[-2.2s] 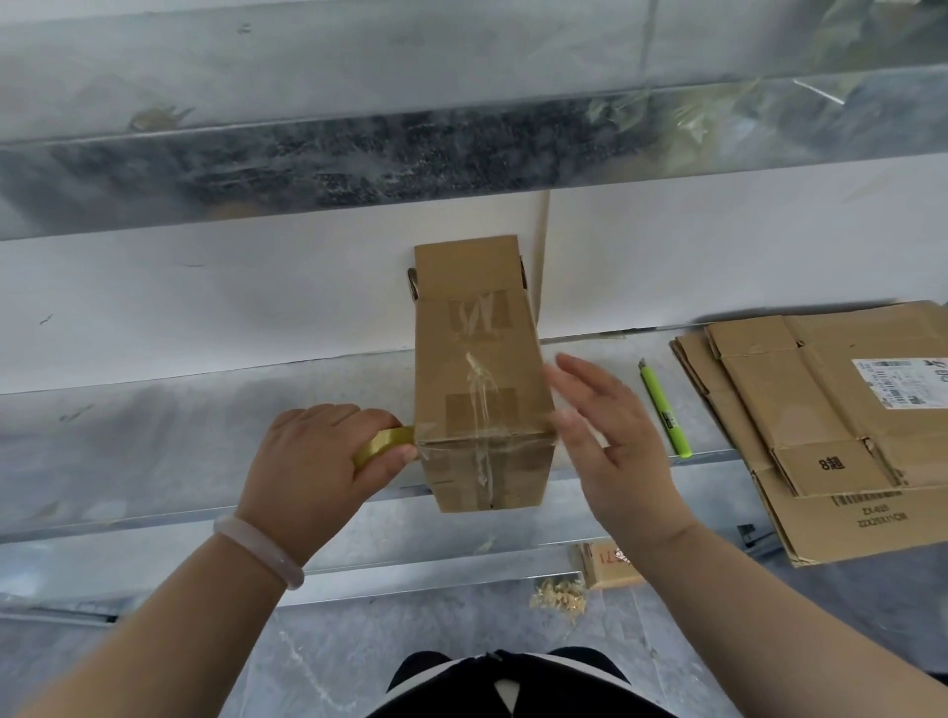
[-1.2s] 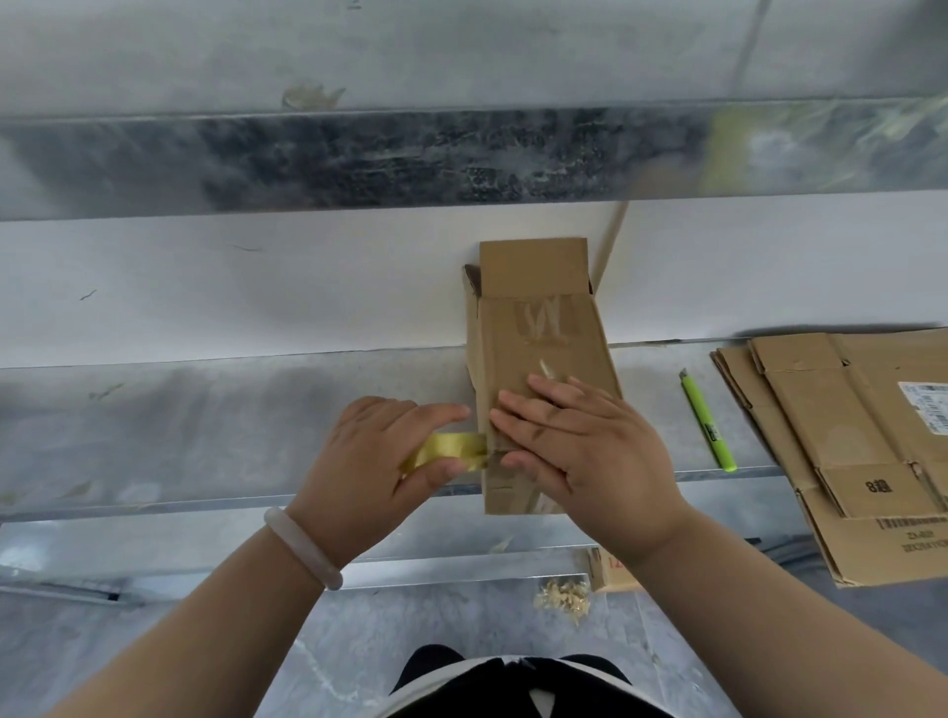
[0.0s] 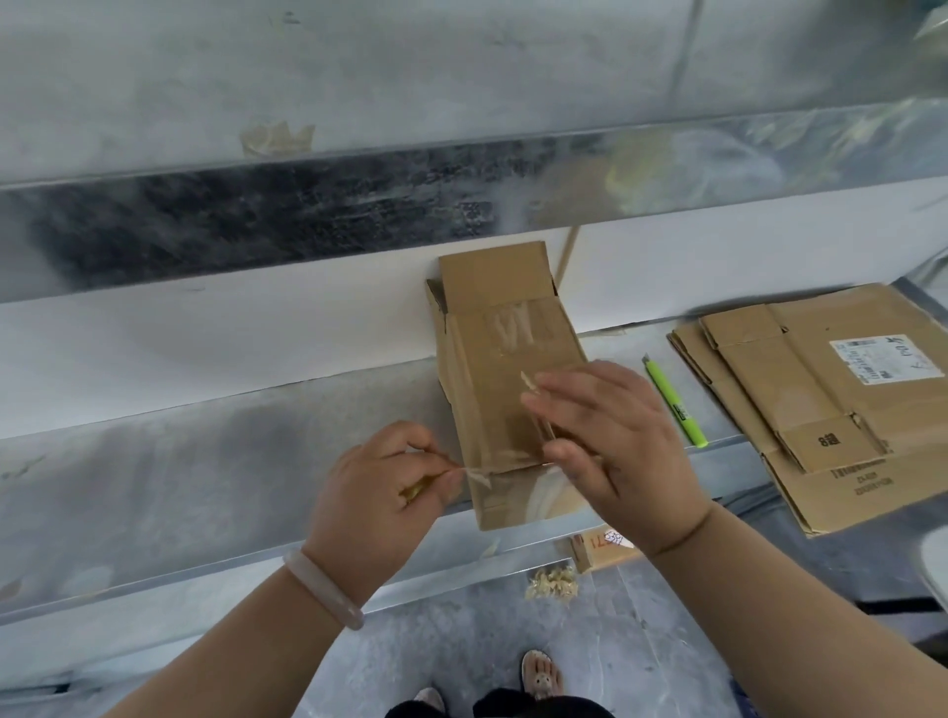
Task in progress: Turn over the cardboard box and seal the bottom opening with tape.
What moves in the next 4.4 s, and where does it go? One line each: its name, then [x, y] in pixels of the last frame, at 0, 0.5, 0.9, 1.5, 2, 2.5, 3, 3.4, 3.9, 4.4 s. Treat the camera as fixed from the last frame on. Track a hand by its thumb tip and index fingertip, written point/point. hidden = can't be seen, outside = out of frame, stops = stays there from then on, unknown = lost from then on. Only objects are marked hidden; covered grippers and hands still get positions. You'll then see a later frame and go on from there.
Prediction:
brown cardboard box: [511, 382] [533, 405] [533, 405] [533, 405] [533, 405] [533, 405] [533, 405] [533, 405] [533, 405] [565, 411]
yellow tape roll: [415, 486] [434, 498] [418, 501] [397, 518] [399, 520] [407, 517] [390, 507] [363, 462] [317, 467] [328, 481]
green utility knife: [675, 403] [660, 401] [676, 401] [447, 560] [433, 517] [440, 495] [455, 490] [542, 508] [646, 402] [669, 427]
left hand: [457, 467]/[459, 474] [456, 485]/[463, 488] [442, 485]/[449, 483] [426, 485]/[434, 482] [424, 490]/[430, 491] [427, 469]/[427, 475] [405, 449]/[402, 461] [377, 442]/[380, 449] [350, 500]/[360, 484] [529, 478]/[464, 402]
right hand: [552, 421]/[534, 389] [676, 433]/[686, 437] [678, 447]/[657, 442] [463, 625]/[442, 511] [458, 569]/[451, 484] [462, 554]/[456, 471] [477, 549]/[470, 457] [539, 558]/[535, 474] [672, 449]/[650, 399] [663, 465]/[661, 403]

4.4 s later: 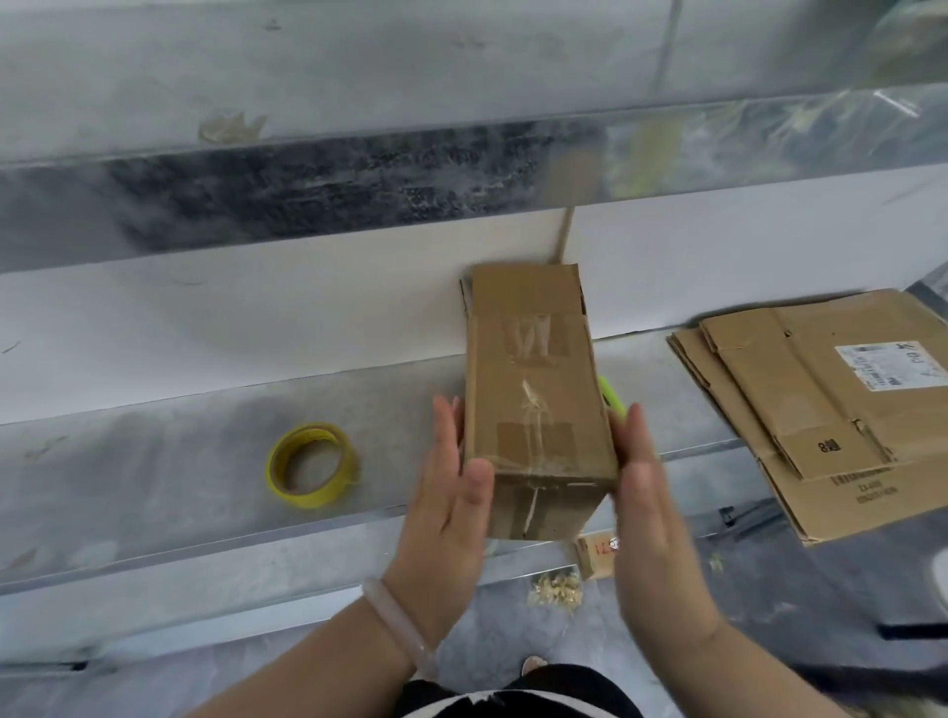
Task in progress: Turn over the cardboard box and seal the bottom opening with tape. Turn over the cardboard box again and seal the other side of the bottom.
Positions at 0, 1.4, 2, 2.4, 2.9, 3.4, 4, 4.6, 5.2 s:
brown cardboard box: [535, 400] [528, 383] [531, 384] [529, 386] [537, 407] [533, 416] [506, 412] [512, 397] [510, 400]
yellow tape roll: [313, 465] [313, 465] [313, 465] [313, 465] [313, 465] [313, 465] [313, 465] [311, 465] [403, 378]
left hand: [492, 462]/[441, 391] [518, 449]/[457, 374] [485, 438]/[464, 392] [495, 426]/[464, 390] [427, 451]/[442, 420] [394, 462]/[472, 477] [491, 509]/[412, 416] [316, 511]/[322, 486] [438, 424]/[424, 404]
right hand: [627, 454]/[634, 397] [569, 441]/[614, 386] [599, 438]/[600, 396] [597, 444]/[602, 394] [648, 457]/[644, 404] [607, 468]/[634, 372] [538, 489]/[493, 461] [553, 457]/[540, 381] [458, 394]/[448, 333]

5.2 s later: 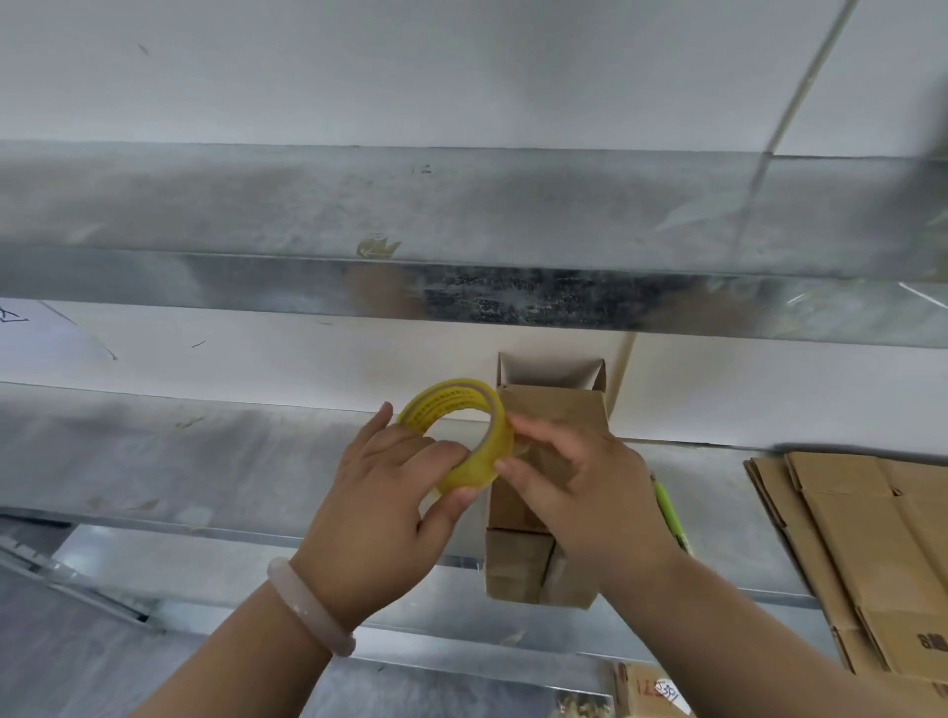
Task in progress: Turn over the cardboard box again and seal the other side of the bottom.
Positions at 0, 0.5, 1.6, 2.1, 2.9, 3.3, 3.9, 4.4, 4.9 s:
yellow tape roll: [453, 435] [449, 472] [458, 534] [441, 513] [456, 506] [462, 500] [449, 515] [435, 510] [427, 502]
left hand: [472, 481]/[465, 461] [514, 498]/[461, 491] [482, 531]/[434, 540] [472, 517]/[439, 512] [486, 509]/[457, 511] [489, 506]/[458, 512] [463, 498]/[469, 468] [459, 512]/[456, 500] [456, 530]/[459, 500]
right hand: [495, 460]/[499, 407] [560, 483]/[567, 498] [651, 506]/[636, 519] [655, 539]/[640, 542] [685, 575]/[670, 537] [640, 535]/[624, 492] [554, 518]/[542, 491] stops

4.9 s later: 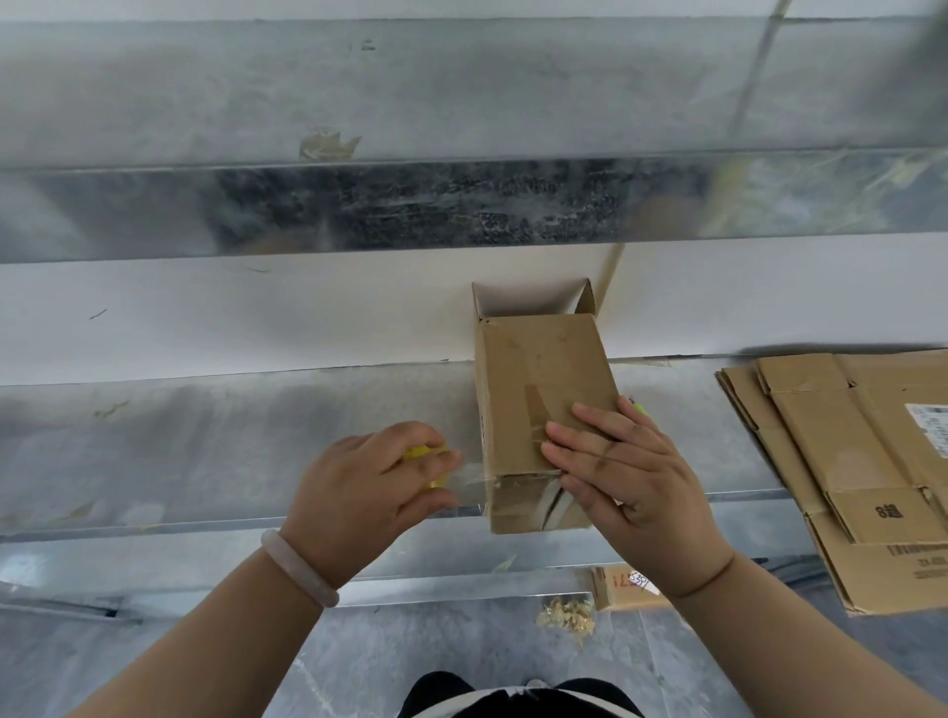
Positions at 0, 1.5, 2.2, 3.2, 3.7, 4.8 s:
brown cardboard box: [545, 407] [556, 427] [556, 427] [556, 427] [556, 427] [582, 414]
yellow tape roll: [422, 465] [419, 486] [420, 495] [372, 427] [345, 439] [343, 445]
green utility knife: [640, 410] [470, 530] [451, 487] [518, 493] [663, 441] [698, 470]
left hand: [457, 489]/[454, 456] [447, 481]/[451, 475] [453, 479]/[450, 483] [390, 422]/[389, 421] [370, 474]/[376, 467] [526, 453]/[495, 401]
right hand: [561, 463]/[545, 438] [487, 591]/[485, 497] [465, 553]/[455, 480] [519, 552]/[511, 467] [688, 489]/[674, 441] [646, 452]/[645, 397]

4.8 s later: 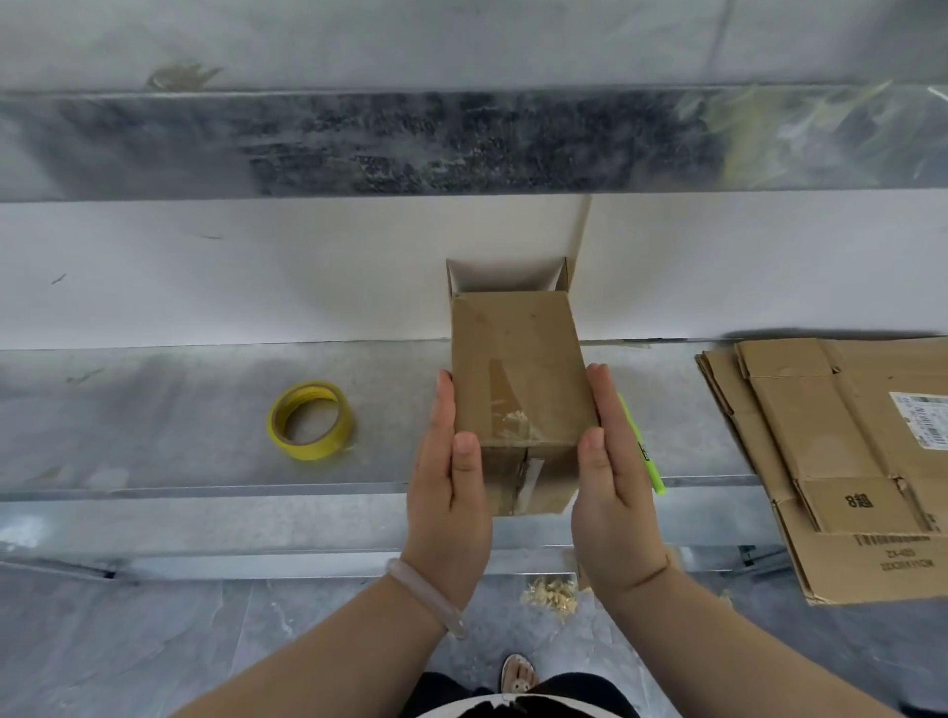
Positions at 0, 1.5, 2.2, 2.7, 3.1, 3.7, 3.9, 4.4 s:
brown cardboard box: [518, 388] [517, 446] [491, 403] [480, 393] [475, 413] [476, 410] stops
left hand: [462, 426]/[439, 374] [406, 419]/[424, 379] [351, 374]/[350, 311] [400, 350]/[385, 279] [419, 357]/[405, 316] [471, 396]/[468, 364] [468, 381]/[476, 337] [437, 354]/[428, 308]
right hand: [591, 430]/[596, 373] [524, 438]/[525, 326] [590, 319]/[586, 291] [545, 320]/[570, 262] [518, 360]/[542, 303] [475, 394]/[487, 363] [495, 368]/[488, 328] [524, 361]/[534, 310]

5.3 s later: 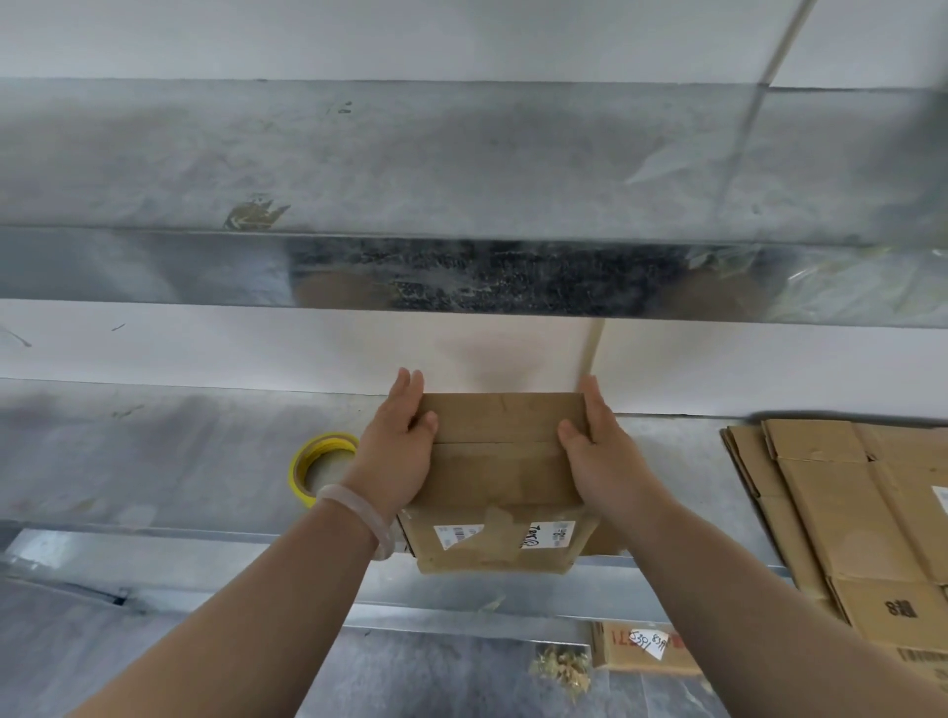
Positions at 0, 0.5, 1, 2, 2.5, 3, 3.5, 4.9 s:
brown cardboard box: [498, 481] [502, 494] [497, 477] [524, 459] [518, 455] [218, 459] outside outside
left hand: [432, 410]/[423, 369] [399, 413]/[441, 450] [352, 470]/[369, 422] [461, 521]/[423, 411] [385, 426]/[397, 433] outside/[9, 491] outside outside
right hand: [564, 414]/[594, 369] [614, 418]/[567, 450] [585, 530]/[608, 444] [609, 437]/[611, 428] [655, 439]/[647, 423] [406, 404]/[388, 412] outside outside

